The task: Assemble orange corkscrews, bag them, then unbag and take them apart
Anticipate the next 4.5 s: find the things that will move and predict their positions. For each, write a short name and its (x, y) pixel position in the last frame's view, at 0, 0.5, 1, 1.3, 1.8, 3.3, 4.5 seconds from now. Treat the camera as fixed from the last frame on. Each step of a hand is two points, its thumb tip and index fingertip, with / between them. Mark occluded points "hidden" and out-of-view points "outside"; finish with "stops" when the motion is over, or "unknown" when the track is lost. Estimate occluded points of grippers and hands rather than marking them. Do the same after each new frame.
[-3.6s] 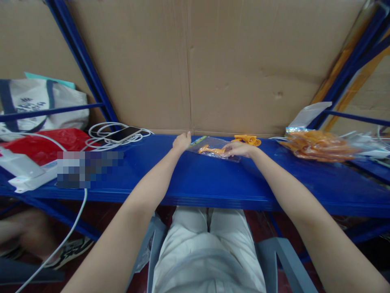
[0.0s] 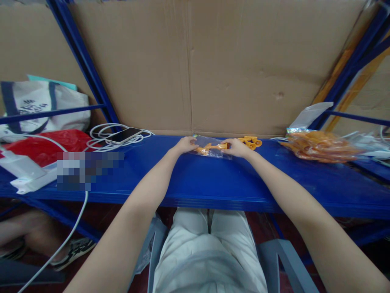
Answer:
orange corkscrew: (200, 151) (211, 156) (210, 155) (210, 155) (208, 155) (206, 153) hidden
orange corkscrew: (216, 147) (214, 148) (212, 144) (212, 145) (210, 146) (208, 145) hidden
orange corkscrew: (246, 142) (246, 142) (246, 142) (246, 142) (246, 142) (246, 142) (235, 144)
left hand: (197, 147)/(197, 141) (201, 149)/(205, 146) (205, 146)/(208, 143) (208, 149)/(211, 147) (205, 142)/(207, 143) (207, 146)/(209, 146) unknown
right hand: (222, 150)/(219, 144) (220, 150)/(217, 145) (219, 150)/(219, 139) (219, 150)/(217, 141) (217, 154)/(217, 153) (227, 145)/(223, 145) (243, 143)/(238, 142)

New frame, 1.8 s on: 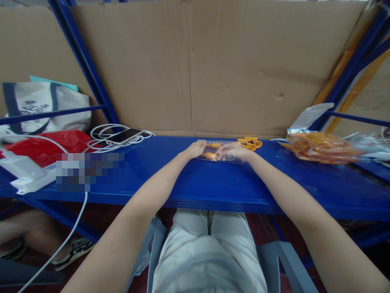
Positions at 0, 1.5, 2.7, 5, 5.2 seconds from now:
orange corkscrew: (246, 142) (246, 142) (235, 145) (217, 142) (217, 142)
right hand: (217, 155)/(217, 154) (227, 146)/(223, 146) (243, 144)/(239, 143) (224, 144)/(220, 143) (225, 145)/(222, 146)

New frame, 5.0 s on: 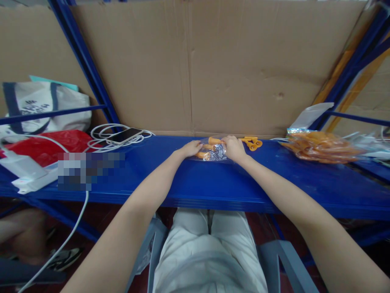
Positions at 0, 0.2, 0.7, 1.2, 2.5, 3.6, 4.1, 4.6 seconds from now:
orange corkscrew: (218, 142) (218, 142) (217, 143) (217, 143) (216, 142) (216, 145) (216, 145) (212, 147)
right hand: (224, 143)/(220, 143) (225, 144)/(222, 145) (221, 145)/(220, 147) (223, 145)/(220, 146) (227, 147)/(222, 144) (226, 152)/(220, 152) (219, 154)/(222, 157) (215, 153)/(220, 159)

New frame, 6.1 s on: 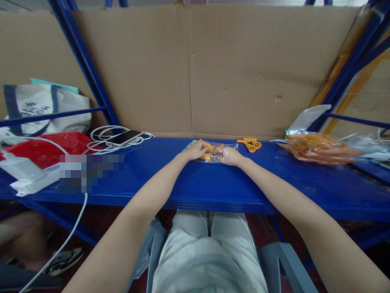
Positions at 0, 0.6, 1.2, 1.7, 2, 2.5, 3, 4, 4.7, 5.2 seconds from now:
orange corkscrew: (246, 145) (246, 145) (241, 148) (236, 150) (233, 151) (232, 145) (227, 144) (226, 145) (217, 147) (210, 148)
left hand: (206, 148)/(206, 148) (203, 147)/(203, 149) (202, 147)/(202, 150) (200, 148)/(199, 149) (198, 147)/(197, 149) (197, 147)/(197, 149) (197, 147)/(197, 149) (197, 145)/(198, 149) (191, 139)/(191, 141) (192, 138)/(193, 140)
right hand: (217, 155)/(213, 155) (216, 156)/(209, 153) (240, 140)/(237, 141) (238, 144)/(233, 145) (240, 150)/(231, 148) (241, 143)/(236, 143) (237, 141)/(232, 139) (235, 142)/(230, 141) (222, 149)/(218, 147) (215, 154)/(211, 148)

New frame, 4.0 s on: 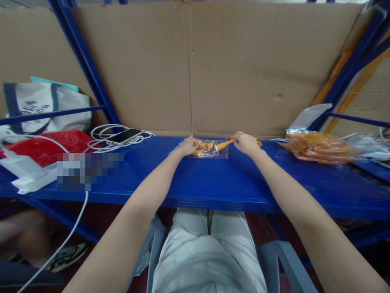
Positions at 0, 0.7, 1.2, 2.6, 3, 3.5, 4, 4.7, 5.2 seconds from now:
orange corkscrew: (225, 144) (217, 146) (210, 147) stops
orange corkscrew: (258, 143) (258, 143) (258, 143) (258, 143) (258, 143) (253, 142) (249, 141) (242, 149) (240, 143)
left hand: (197, 144)/(198, 148) (191, 138)/(191, 140) (192, 137)/(193, 139) (194, 139)/(195, 138) (195, 142)/(195, 139) (196, 144)/(196, 142) stops
right hand: (235, 141)/(230, 140) (222, 148)/(218, 146) (215, 153)/(211, 147) (216, 156)/(209, 150) (217, 155)/(210, 150) (242, 139)/(237, 137) (247, 145)/(245, 144) (245, 150)/(240, 148) (246, 146)/(241, 144)

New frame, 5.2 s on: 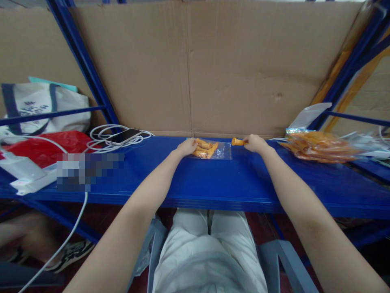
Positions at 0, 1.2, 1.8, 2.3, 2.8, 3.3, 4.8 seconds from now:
orange corkscrew: (239, 142) (221, 146) (220, 149) (221, 151) (221, 150) (220, 149) (212, 150)
left hand: (196, 143)/(196, 142) (196, 143)/(197, 143) (206, 142)/(202, 142) (206, 143)/(204, 142) (207, 144)/(206, 143) (208, 143)/(209, 144) (198, 142)/(198, 143)
right hand: (246, 146)/(241, 143) (225, 149)/(222, 150) (214, 149)/(213, 147) (218, 145)/(217, 142) (220, 145)/(225, 148) (220, 146)/(224, 147) (223, 144)/(222, 148)

